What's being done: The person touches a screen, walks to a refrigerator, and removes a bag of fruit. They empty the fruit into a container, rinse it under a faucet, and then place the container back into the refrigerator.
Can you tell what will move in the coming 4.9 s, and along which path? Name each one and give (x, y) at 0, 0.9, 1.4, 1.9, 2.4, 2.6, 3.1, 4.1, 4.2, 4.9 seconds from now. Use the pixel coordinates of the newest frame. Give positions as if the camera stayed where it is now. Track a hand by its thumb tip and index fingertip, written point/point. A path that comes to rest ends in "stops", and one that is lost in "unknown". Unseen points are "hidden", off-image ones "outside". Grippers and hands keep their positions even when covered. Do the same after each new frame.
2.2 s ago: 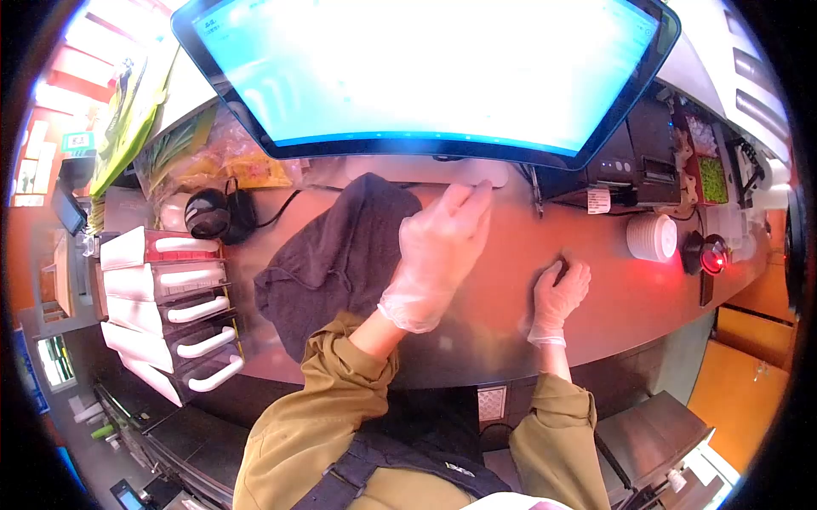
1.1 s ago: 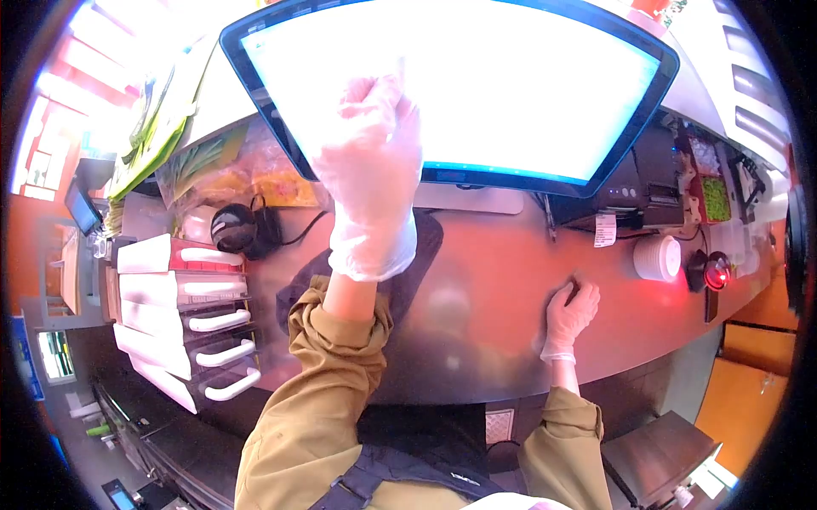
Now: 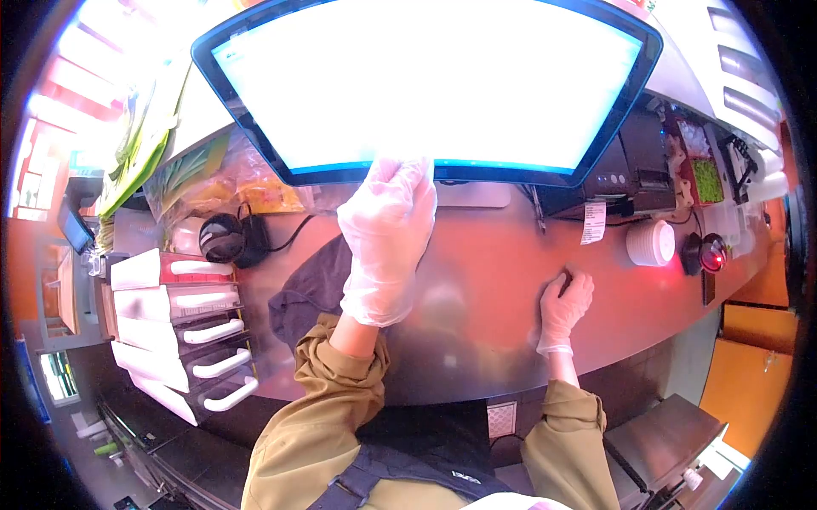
left hand: (417, 177)/(422, 152) (431, 188)/(441, 158) (441, 191)/(448, 171) (423, 233)/(434, 211) (382, 336)/(395, 314) (359, 333)/(364, 311) (369, 297)/(373, 278) (580, 179)/(594, 164) (599, 168)/(601, 162) (600, 130)/(618, 111)
right hand: (563, 276)/(570, 266) (563, 277)/(570, 266) (563, 276)/(570, 267) (530, 318)/(533, 310) unknown

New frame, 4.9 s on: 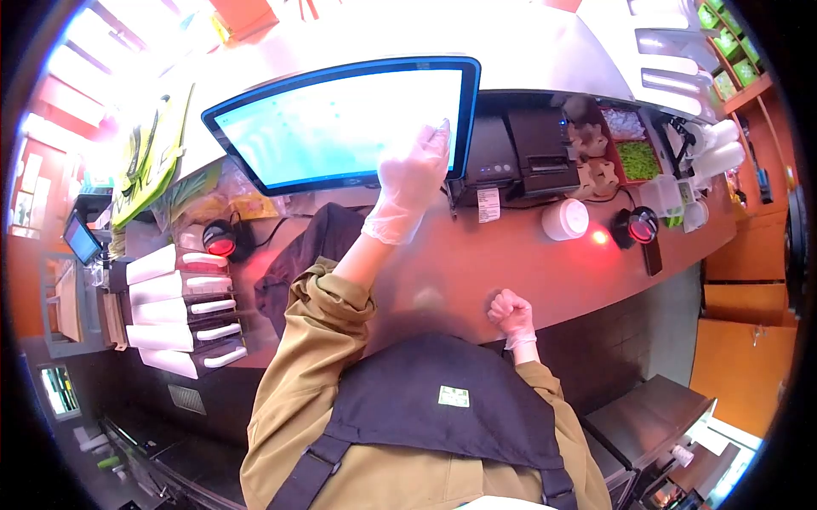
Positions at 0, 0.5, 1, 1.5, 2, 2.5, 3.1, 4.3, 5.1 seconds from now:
left hand: (438, 138)/(447, 123) (405, 143)/(412, 121) (360, 181)/(362, 169) (342, 171)/(342, 173) (411, 170)/(413, 162) (368, 176)/(370, 161) (319, 173)/(320, 173) (418, 171)/(420, 164) (425, 180)/(430, 169)

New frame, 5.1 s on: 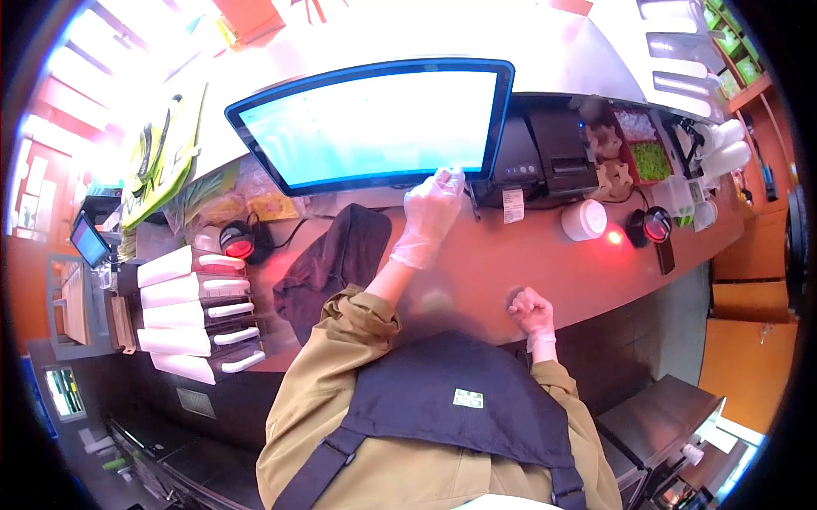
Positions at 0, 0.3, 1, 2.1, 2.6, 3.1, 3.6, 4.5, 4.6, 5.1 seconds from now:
left hand: (456, 181)/(460, 170) (439, 187)/(443, 175) (454, 177)/(457, 169) (415, 172)/(414, 164) (395, 155)/(396, 133) (420, 163)/(424, 144) (478, 139)/(487, 121) (437, 139)/(443, 118) (439, 142)/(443, 119) (434, 165)/(439, 153)

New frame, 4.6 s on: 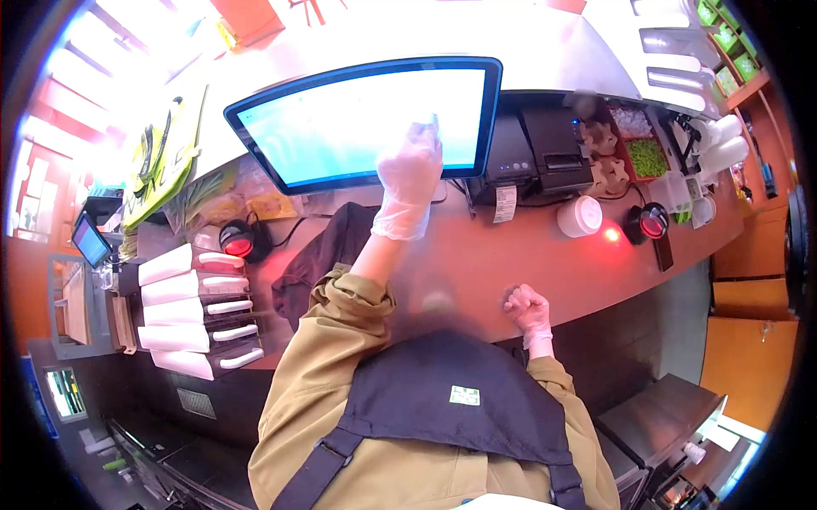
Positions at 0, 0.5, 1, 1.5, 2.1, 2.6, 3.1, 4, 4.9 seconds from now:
left hand: (430, 139)/(434, 117) (426, 162)/(431, 150) (417, 170)/(418, 164) (384, 178)/(384, 174) (446, 179)/(451, 163) (452, 183)/(453, 175) (450, 178)/(453, 168) (370, 172)/(369, 157) (437, 166)/(442, 149)

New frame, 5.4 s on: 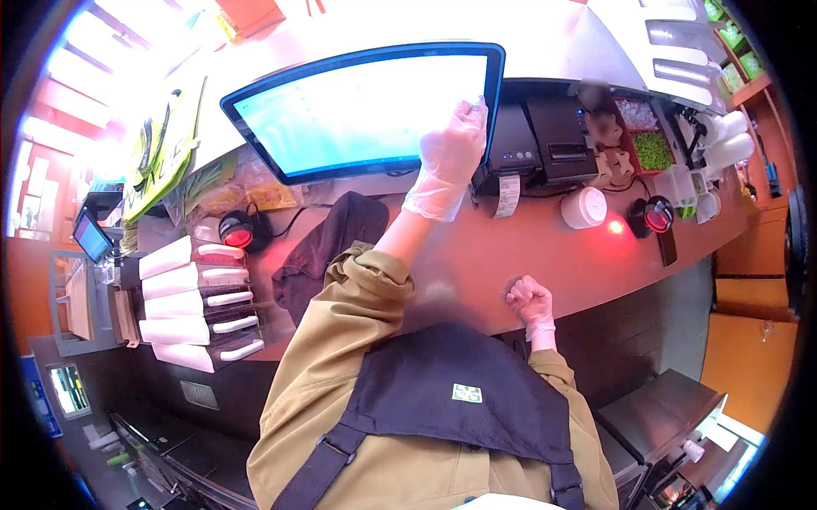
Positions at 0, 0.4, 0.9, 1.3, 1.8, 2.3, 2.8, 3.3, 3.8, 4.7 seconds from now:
left hand: (475, 117)/(483, 103) (461, 124)/(467, 107) (436, 129)/(440, 113) (386, 173)/(387, 156) (370, 158)/(370, 157) (374, 167)/(372, 171) (431, 166)/(432, 152) (446, 171)/(449, 160) (455, 165)/(456, 153) (393, 154)/(392, 144)

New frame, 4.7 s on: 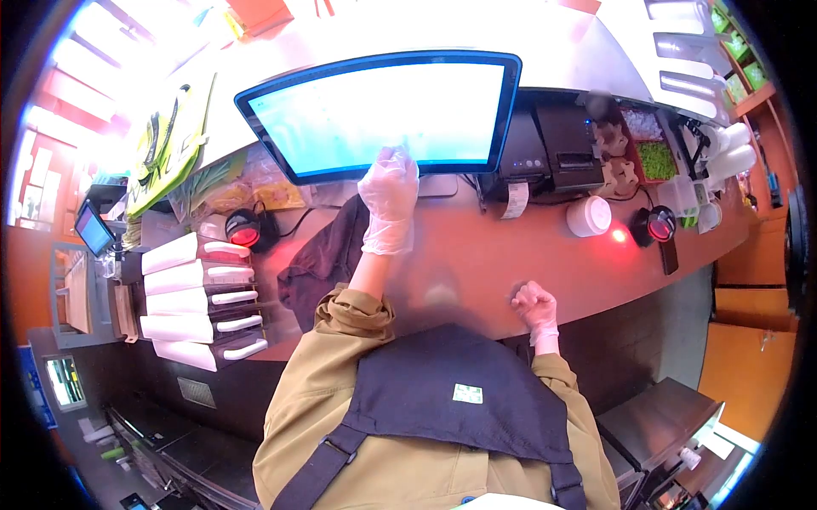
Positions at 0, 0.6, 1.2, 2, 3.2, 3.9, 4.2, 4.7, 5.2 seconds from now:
left hand: (408, 158)/(407, 148) (435, 162)/(436, 141) (494, 118)/(493, 112) (445, 139)/(446, 114) (393, 164)/(391, 153) (462, 167)/(464, 151) (462, 173)/(463, 163) (464, 173)/(464, 164) (442, 182)/(443, 174)

